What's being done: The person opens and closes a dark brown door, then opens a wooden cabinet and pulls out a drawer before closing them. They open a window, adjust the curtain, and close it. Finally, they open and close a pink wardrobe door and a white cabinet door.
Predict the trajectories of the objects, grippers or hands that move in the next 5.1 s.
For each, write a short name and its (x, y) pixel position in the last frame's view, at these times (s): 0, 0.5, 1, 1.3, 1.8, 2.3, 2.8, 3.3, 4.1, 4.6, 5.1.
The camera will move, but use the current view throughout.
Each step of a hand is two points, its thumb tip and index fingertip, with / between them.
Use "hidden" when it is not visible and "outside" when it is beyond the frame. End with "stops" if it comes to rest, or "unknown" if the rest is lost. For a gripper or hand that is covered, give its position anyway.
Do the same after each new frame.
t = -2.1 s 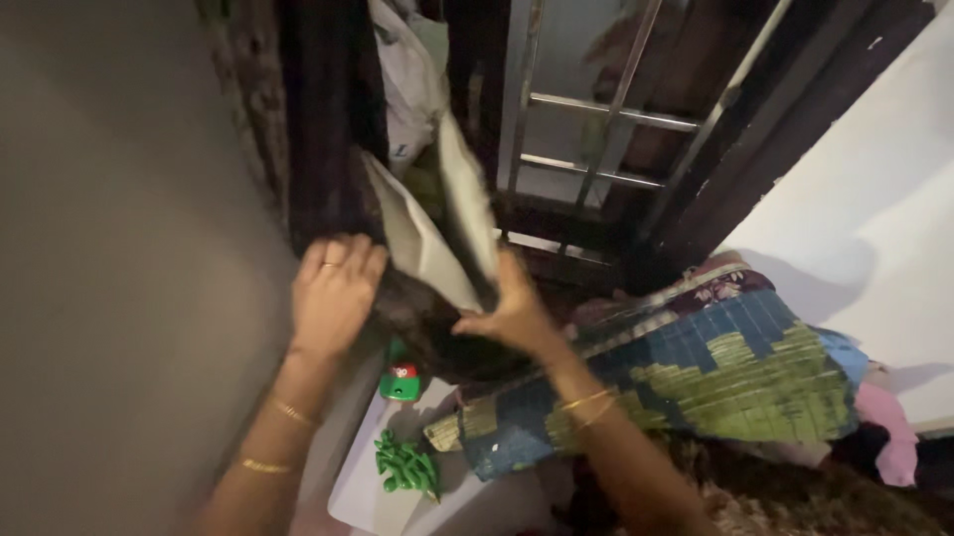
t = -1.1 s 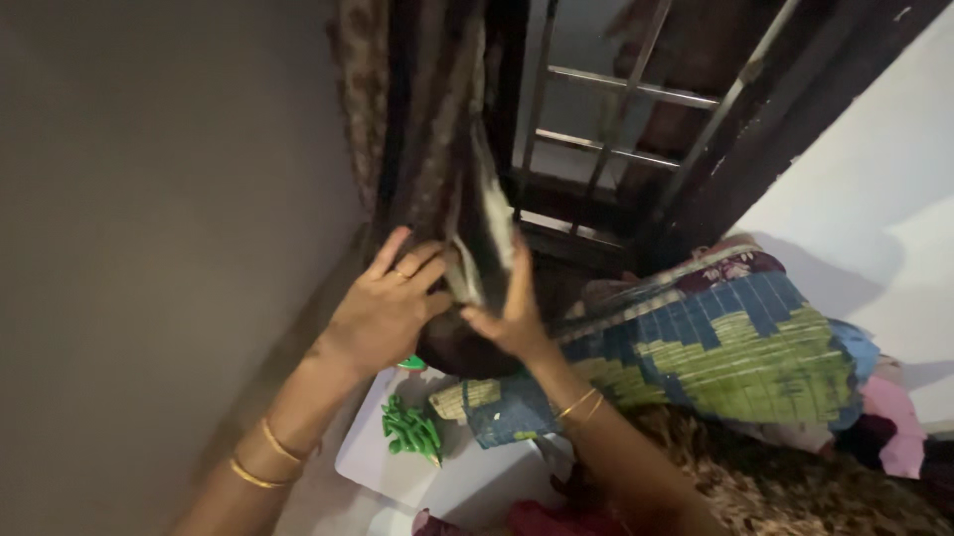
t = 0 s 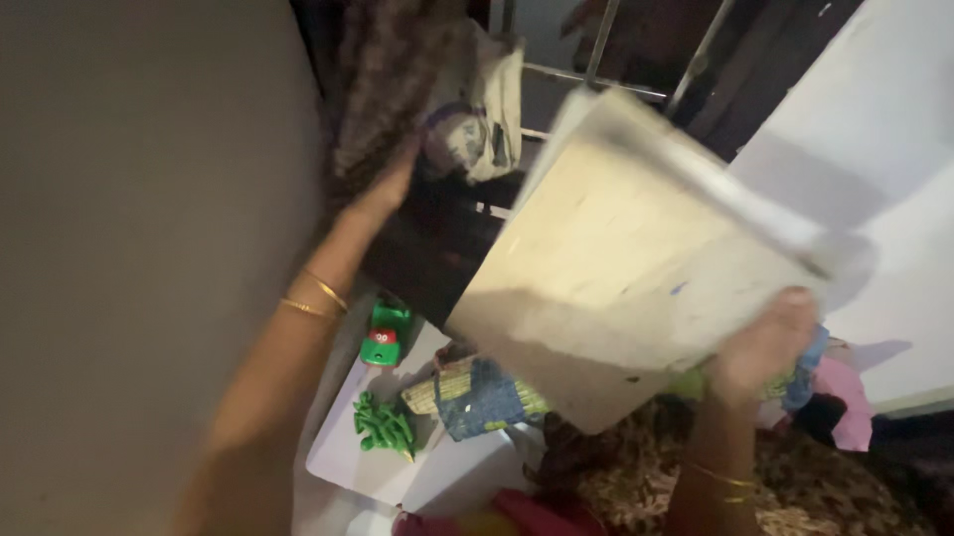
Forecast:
stack of beige boards and papers: (634, 261) (426, 228) stops
white printed bag: (480, 104) (459, 91) hidden hidden hidden hidden hidden hidden hidden hidden hidden
dark brown patterned window curtain: (391, 104) (301, 67) (297, 1) (316, 37) (334, 31) (345, 31) (349, 49) (402, 63) (352, 37) (356, 17) (382, 35)
small dark-framed window shutter: (611, 52) (611, 52) (611, 52) (611, 52) (611, 52) (611, 52) (611, 52) (611, 52) (611, 52) (581, 58) (584, 67)
left hand: (422, 136)/(411, 116) (421, 155)/(364, 103) (386, 130)/(363, 70) (385, 69)/(352, 39) (394, 86)/(370, 50) (403, 100)/(375, 65) (411, 102)/(381, 63) (457, 102)/(435, 81) (465, 94)/(456, 70) (419, 69)/(451, 80) (443, 89)/(438, 87)
right hand: (639, 265)/(655, 244) (456, 178)/(467, 149) (359, 107)/(359, 87) (424, 138)/(422, 137) (457, 147)/(435, 159) (453, 156)/(450, 185) (455, 149)/(433, 162) (455, 153)/(444, 171) (453, 153)/(450, 176) outside outside

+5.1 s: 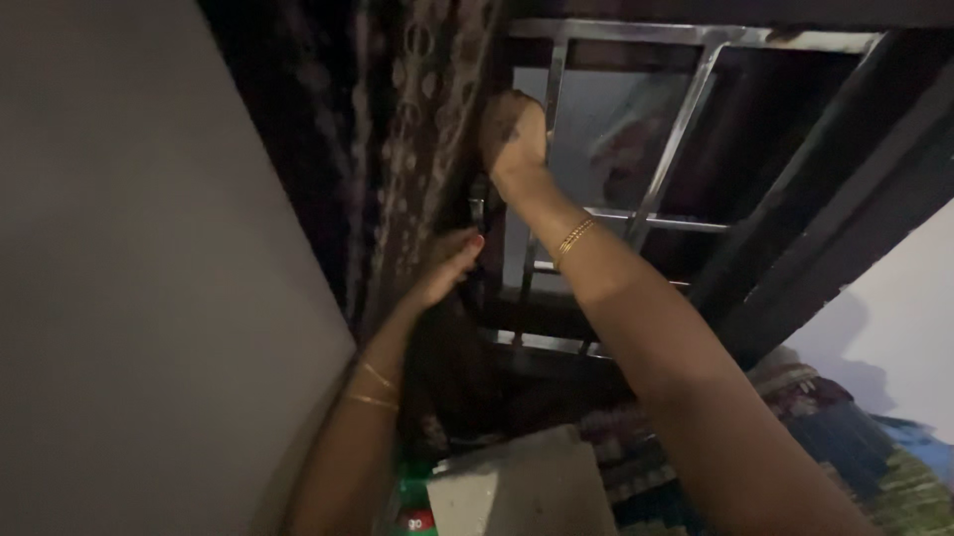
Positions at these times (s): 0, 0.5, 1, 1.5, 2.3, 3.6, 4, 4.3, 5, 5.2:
dark brown patterned window curtain: (395, 186) (369, 191) (378, 190) (382, 184) (394, 199) (335, 190) (327, 211) (355, 206) outside outside
small dark-framed window shutter: (604, 179) (616, 177) (621, 179) (609, 161) (615, 167) (612, 178) (633, 175) (656, 196) stops
left hand: (470, 236)/(457, 225) (431, 199)/(406, 186) (436, 196)/(408, 185) (409, 206)/(432, 194) (441, 232)/(424, 230) (443, 188)/(449, 102) (444, 137)/(434, 17) (481, 35)/outside outside outside
right hand: (502, 122)/(505, 131) (495, 127)/(493, 138) (493, 120)/(495, 122) (494, 130)/(501, 107) (569, 329)/(574, 319) (628, 277)/(623, 236) (631, 269)/(628, 239) (634, 348)/(631, 333) outside outside

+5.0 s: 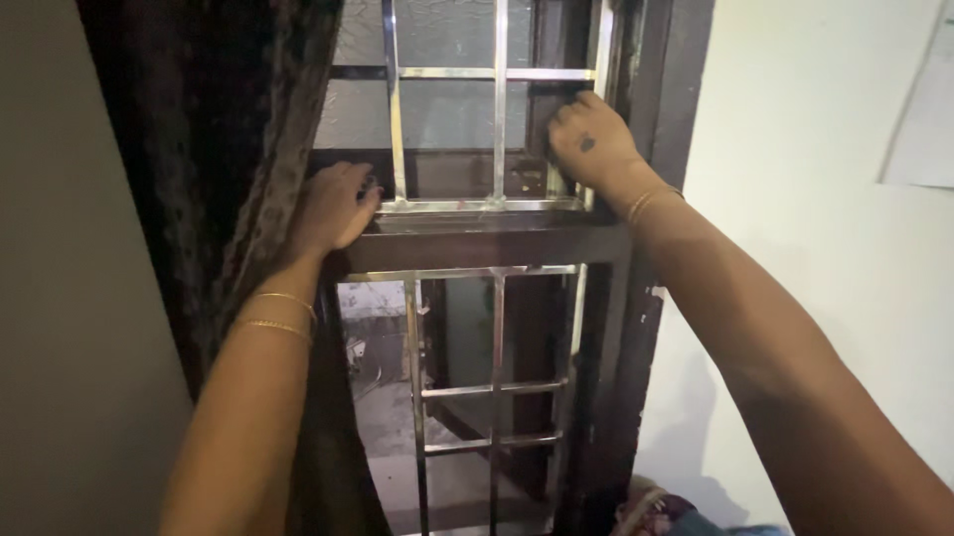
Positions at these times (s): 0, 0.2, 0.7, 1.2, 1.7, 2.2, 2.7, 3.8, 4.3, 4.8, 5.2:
dark brown patterned window curtain: (238, 194) (237, 181) (227, 180) (212, 205) (206, 213) (204, 237) outside stops
dark-framed frosted glass window shutter: (447, 82) (447, 82) (445, 73) (447, 88) (436, 104) (437, 114) (574, 200) hidden hidden hidden hidden
left hand: (376, 189)/(367, 167) (375, 187)/(354, 168) (376, 191)/(364, 179) (375, 189)/(365, 185) (373, 184)/(368, 180) (371, 210)/(367, 189) outside unknown
right hand: (565, 139)/(564, 136) (570, 145)/(565, 139) (556, 140)/(557, 141) (540, 163)/(534, 125) (523, 156)/(540, 134) (525, 174)/(531, 139) outside/(670, 523) unknown

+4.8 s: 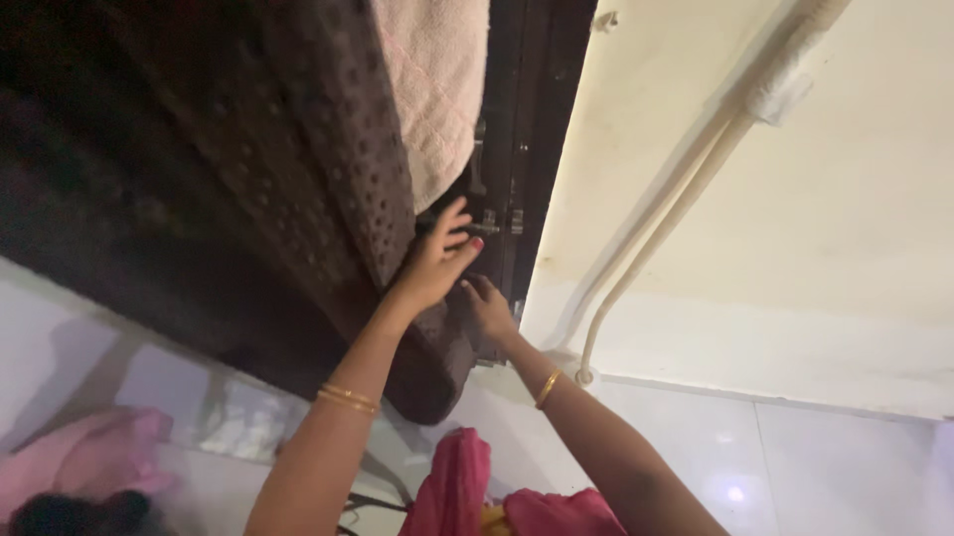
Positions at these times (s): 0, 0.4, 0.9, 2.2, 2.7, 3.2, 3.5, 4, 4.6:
long brown dotted door curtain: (268, 194) (278, 134) (258, 265) outside outside outside outside hidden hidden
dark brown door: (484, 186) (478, 163) (436, 231) (111, 480) (96, 493) (143, 457) outside hidden hidden
left hand: (480, 241)/(463, 198) (495, 182)/(481, 162) (469, 277)/(437, 251) (247, 533)/(183, 487) (262, 511)/(157, 500) outside outside outside outside
right hand: (464, 280)/(467, 273) (479, 270)/(485, 271) (476, 330)/(512, 296) outside/(291, 490) outside/(278, 490) outside outside outside outside

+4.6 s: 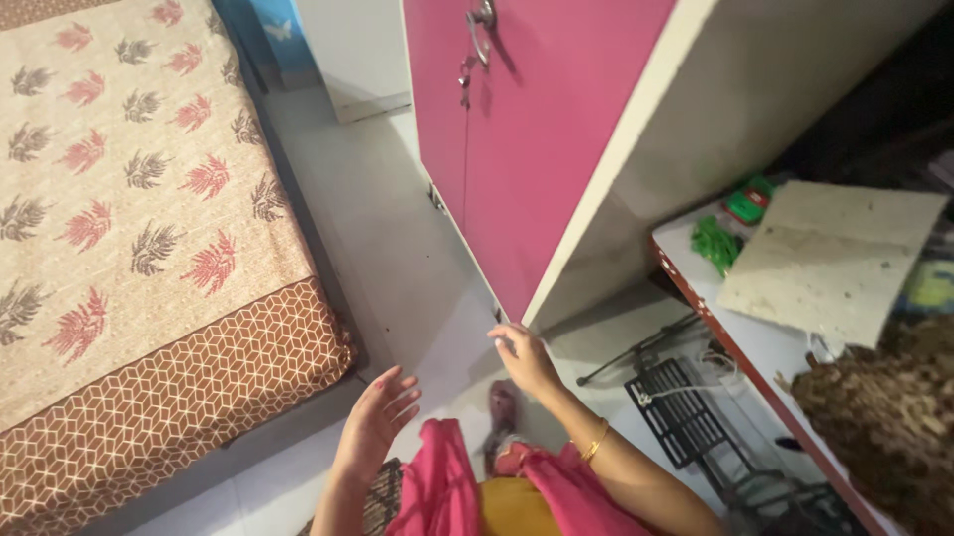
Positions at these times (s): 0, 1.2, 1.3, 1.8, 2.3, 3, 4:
pink wardrobe door with metal handle: (552, 127) (621, 51) (624, 48) (597, 29) (605, 30) (567, 21) (541, 44)
plain pink wardrobe door: (438, 97) (438, 97) (438, 97) (438, 97) (438, 97) (458, 26) (412, 43)
left hand: (377, 386)/(397, 372) (330, 103)/(354, 108) (335, 84)/(356, 90) outside (485, 11)/(505, 3) (433, 20)/outside (339, 51)/(346, 29)
right hand: (500, 342)/(494, 335) (466, 38)/(470, 12) (465, 36)/(470, 14) (442, 42)/(447, 14) (443, 55)/(450, 29) (415, 71)/(416, 42) (433, 40)/(441, 20)

